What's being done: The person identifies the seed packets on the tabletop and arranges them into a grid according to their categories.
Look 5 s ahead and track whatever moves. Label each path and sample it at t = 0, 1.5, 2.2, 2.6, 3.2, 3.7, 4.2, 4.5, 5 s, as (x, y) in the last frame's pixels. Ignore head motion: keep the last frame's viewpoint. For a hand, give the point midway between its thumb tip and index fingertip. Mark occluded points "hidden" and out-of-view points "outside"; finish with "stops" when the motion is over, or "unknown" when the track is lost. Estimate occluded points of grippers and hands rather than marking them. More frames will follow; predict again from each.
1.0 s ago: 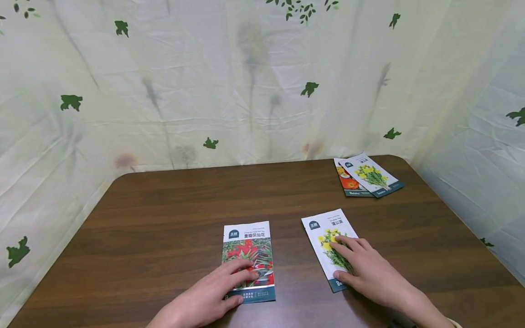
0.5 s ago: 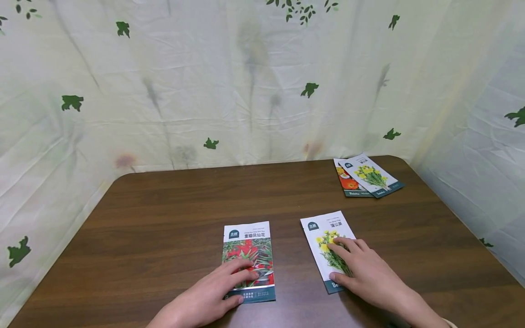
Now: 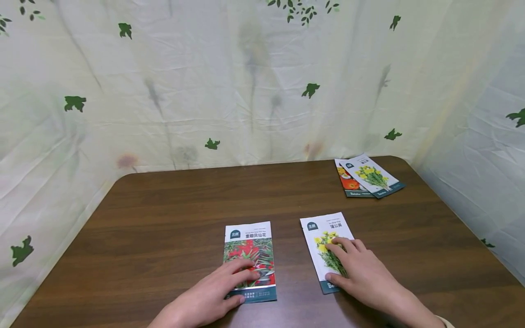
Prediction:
white seed packet with yellow dandelions: (334, 252) (319, 254) (318, 256) stops
right hand: (317, 263) (301, 265) (302, 266) (301, 265) (293, 267) (291, 269) (297, 248) (304, 233) (314, 221)

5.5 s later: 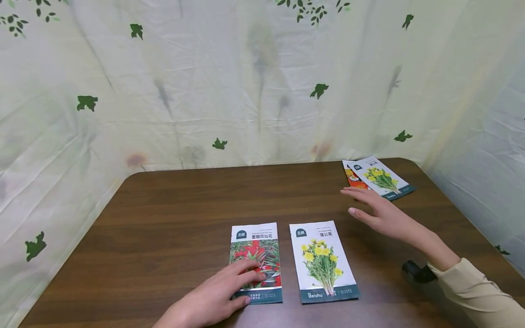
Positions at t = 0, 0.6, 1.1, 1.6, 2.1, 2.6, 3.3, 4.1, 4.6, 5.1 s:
white seed packet with yellow dandelions: (379, 177) (379, 177) (376, 176) (377, 177) (377, 177) (382, 181) (386, 187) (378, 197) (373, 200) (367, 200)
right hand: (337, 202) (349, 183) (362, 176) (373, 179) (377, 184) (381, 189) (384, 197) (377, 208) (371, 211) (364, 212)

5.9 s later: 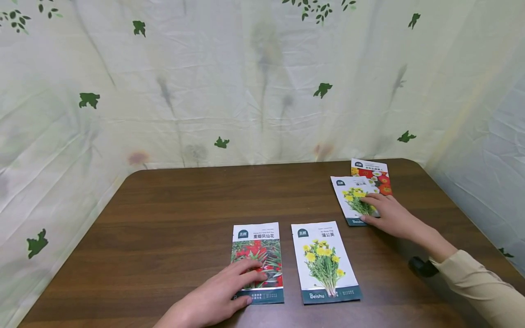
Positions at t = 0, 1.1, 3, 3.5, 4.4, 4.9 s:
white seed packet with yellow dandelions: (357, 200) (342, 192) (334, 189) (331, 188) (325, 187) (321, 186)
right hand: (352, 210) (337, 200) (323, 193) (319, 192) (313, 191) (309, 190)

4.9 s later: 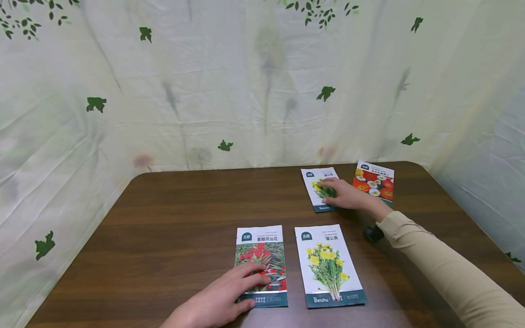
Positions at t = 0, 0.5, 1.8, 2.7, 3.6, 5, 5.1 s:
white seed packet with yellow dandelions: (324, 189) (322, 189) (314, 190) (303, 191) (290, 192) (277, 193) (276, 193)
right hand: (313, 193) (308, 193) (300, 194) (288, 196) (276, 196) (263, 196) (261, 196)

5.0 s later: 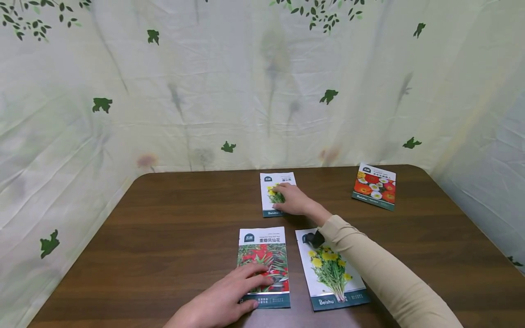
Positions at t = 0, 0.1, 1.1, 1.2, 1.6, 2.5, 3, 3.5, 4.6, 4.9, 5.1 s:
white seed packet with yellow dandelions: (280, 194) (278, 194) (269, 195) (268, 195) (264, 194) stops
right hand: (265, 197) (264, 198) (254, 198) (253, 198) (249, 198) (245, 198) (248, 194) (258, 190) (301, 179) (317, 177) (327, 176)

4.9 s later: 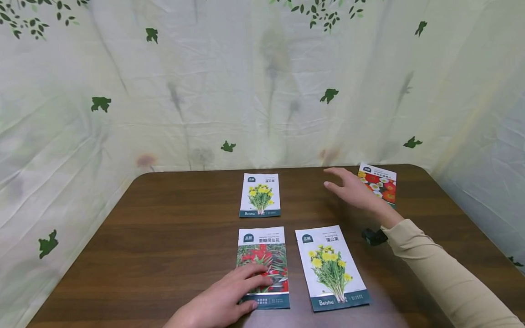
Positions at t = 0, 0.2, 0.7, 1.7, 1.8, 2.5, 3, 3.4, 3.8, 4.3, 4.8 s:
seed packet with red and orange poppies: (377, 186) (377, 186) (377, 186) (375, 185) (374, 185) (374, 185) (373, 185) (371, 185) (369, 186) (367, 187) (363, 187)
right hand: (317, 177) (327, 176) (348, 176) (358, 182) (357, 183) (359, 186) (359, 187) (357, 188) (355, 189) (353, 190) (350, 191)

